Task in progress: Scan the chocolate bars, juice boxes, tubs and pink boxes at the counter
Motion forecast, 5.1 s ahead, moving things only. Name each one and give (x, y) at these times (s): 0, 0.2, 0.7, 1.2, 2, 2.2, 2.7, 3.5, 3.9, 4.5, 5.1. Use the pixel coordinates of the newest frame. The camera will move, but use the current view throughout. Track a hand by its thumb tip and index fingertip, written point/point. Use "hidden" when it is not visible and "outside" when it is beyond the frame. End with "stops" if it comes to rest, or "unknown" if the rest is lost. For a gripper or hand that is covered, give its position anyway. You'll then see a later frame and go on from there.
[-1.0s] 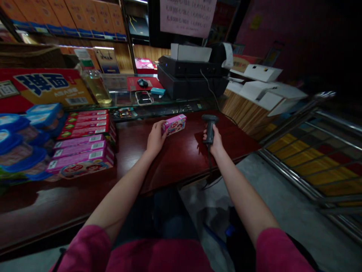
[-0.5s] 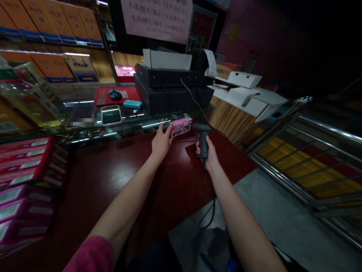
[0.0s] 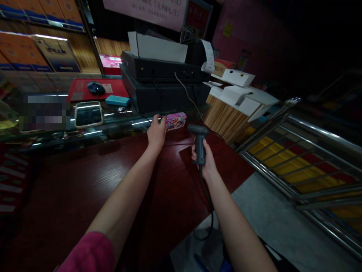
black barcode scanner: (199, 141) (198, 141) (185, 149) (30, 249) (132, 204) (138, 202) (139, 202) (202, 145) (203, 145) (162, 172) (13, 271)
pink snack box: outside outside outside outside (89, 208) (106, 171) (108, 163) (175, 139) (179, 125) stops
left hand: (166, 126)/(167, 118) (166, 126)/(168, 117) (150, 172)/(156, 157) unknown
right hand: (202, 138)/(196, 143) (201, 139)/(196, 143) (186, 146)/(181, 153) (34, 241)/(38, 253) (136, 198)/(131, 210) (140, 202)/(142, 204) (136, 212)/(140, 197) (204, 145)/(202, 148) (206, 143)/(202, 147) (163, 170)/(161, 175) outside/(27, 265)

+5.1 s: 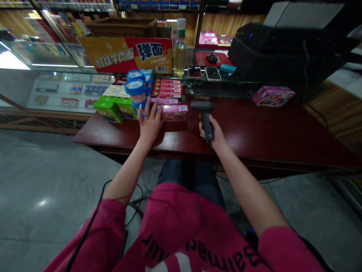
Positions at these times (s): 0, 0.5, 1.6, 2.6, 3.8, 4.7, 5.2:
black barcode scanner: (205, 116) (222, 125) (309, 123) (283, 119) (234, 117) (265, 118) (321, 126)
pink snack box: (174, 113) (195, 115) (256, 110) (280, 99) stops
pink snack box: (166, 101) (166, 101) (166, 101) (166, 101) (206, 109) (219, 108) (286, 111)
left hand: (164, 119)/(166, 106) (182, 120)/(187, 116) (246, 109)/(252, 103) (239, 117)/(256, 105) (194, 112)/(200, 106) (209, 109)/(214, 102) (269, 111)/(281, 105)
right hand: (208, 112)/(203, 119) (225, 125)/(223, 128) (319, 118)/(304, 124) (286, 117)/(275, 124) (237, 116)/(233, 122) (269, 117)/(262, 123) (327, 125)/(312, 130)

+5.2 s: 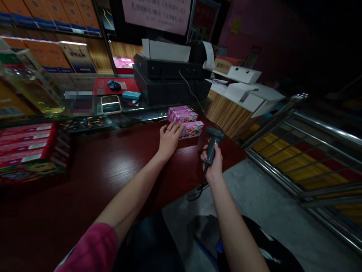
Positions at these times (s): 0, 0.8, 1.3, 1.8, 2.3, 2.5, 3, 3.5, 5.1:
black barcode scanner: (213, 142) (166, 152) (76, 175) (110, 174) (116, 171) (149, 161) (222, 148) (218, 147) (92, 163)
pink snack box: (191, 130) (189, 122) stops
red snack box: (25, 166) (25, 166) (45, 163) (80, 156) (82, 159) (109, 162) (194, 140) (195, 127) (193, 125)
red snack box: (24, 147) (24, 147) (24, 147) (24, 147) (24, 147) (24, 147) (24, 147) (24, 147) (71, 151)
left hand: (179, 134)/(185, 126) (113, 148)/(112, 131) (30, 182)/(14, 163) (51, 179)/(62, 164) (58, 180)/(65, 167) (85, 178)/(84, 165) (181, 146)/(186, 137) (185, 136)/(188, 123) (44, 169)/(52, 154)
right hand: (215, 142)/(210, 146) (168, 154)/(165, 156) (78, 176)/(80, 179) (107, 179)/(113, 176) (115, 176)/(118, 173) (148, 165)/(151, 165) (225, 147)/(218, 148) (221, 145)/(215, 148) (91, 167)/(94, 166)

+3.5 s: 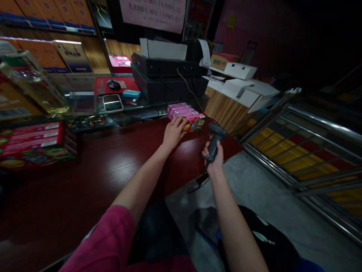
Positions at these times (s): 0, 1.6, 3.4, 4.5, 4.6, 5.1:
black barcode scanner: (215, 140) (101, 156) (177, 146) (105, 145) (106, 145) (142, 145)
red snack box: (31, 153) (80, 147) (198, 126) stops
red snack box: (30, 135) (30, 135) (30, 135) (75, 140) (77, 140) (98, 149)
left hand: (185, 131)/(187, 119) (56, 164)/(62, 150) (133, 141)/(132, 127) (58, 154)/(56, 138) (59, 153)/(56, 138) (82, 158)/(79, 146)
right hand: (218, 138)/(213, 142) (102, 160)/(102, 160) (172, 148)/(169, 149) (107, 143)/(107, 148) (106, 143)/(105, 147) (144, 146)/(143, 150)

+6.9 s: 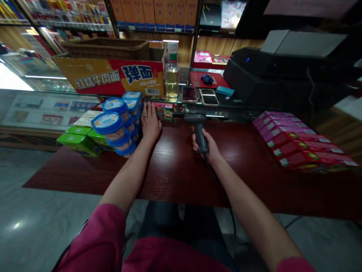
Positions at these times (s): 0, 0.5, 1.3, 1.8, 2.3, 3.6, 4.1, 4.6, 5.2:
black barcode scanner: (199, 129) (203, 132) (210, 132) (313, 185) outside (180, 139) (204, 140) (204, 145) (219, 146)
red snack box: (161, 112) (168, 112) (178, 116) (239, 157) (338, 186) (327, 174) stops
small tub with blue lid: (109, 127) (109, 127) (109, 127) (109, 127) (109, 127) (109, 127) (151, 121) (170, 129) (184, 135)
left hand: (158, 121)/(155, 103) (161, 121)/(160, 108) (166, 122)/(167, 112) (220, 161)/(233, 153) (313, 186)/(331, 182) (120, 138)/(82, 119) (147, 131)/(134, 106) unknown
right hand: (201, 127)/(198, 132) (207, 130)/(201, 133) (211, 133)/(207, 133) (319, 196)/(301, 186) outside (185, 139)/(177, 141) (208, 140)/(198, 143) (208, 142)/(197, 144) (223, 143)/(216, 147)

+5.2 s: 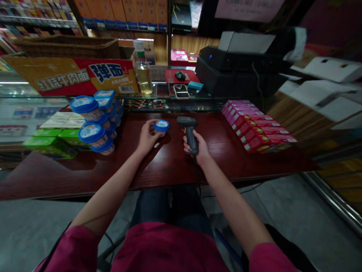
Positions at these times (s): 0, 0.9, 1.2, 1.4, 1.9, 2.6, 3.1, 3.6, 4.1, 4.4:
black barcode scanner: (189, 131) (243, 138) (240, 138) (237, 138) (165, 136) (164, 138) (177, 133) (178, 134) (218, 132) (232, 130)
small tub with blue lid: (161, 128) (221, 112) (222, 109) (221, 110) (221, 110) (221, 110) (221, 110) (221, 110) (221, 110) hidden
small tub with blue lid: (93, 136) (93, 136) (93, 136) (93, 136) (93, 136) (120, 126) (155, 123) (156, 124) (184, 124) (223, 105)
left hand: (163, 131)/(157, 120) (219, 115)/(226, 110) (219, 114)/(227, 106) (212, 120)/(219, 104) (120, 141)/(115, 129) (115, 130)/(109, 123) (156, 123)/(152, 120) (157, 124)/(154, 121) (183, 127)/(184, 120) (217, 108)/(220, 101)
right hand: (192, 129)/(187, 133) (247, 139)/(240, 141) (245, 138)/(238, 141) (240, 137)/(233, 141) (169, 133)/(161, 135) (167, 135)/(159, 139) (179, 131)/(175, 135) (179, 131)/(174, 136) (219, 131)/(217, 134) (235, 128)/(230, 132)

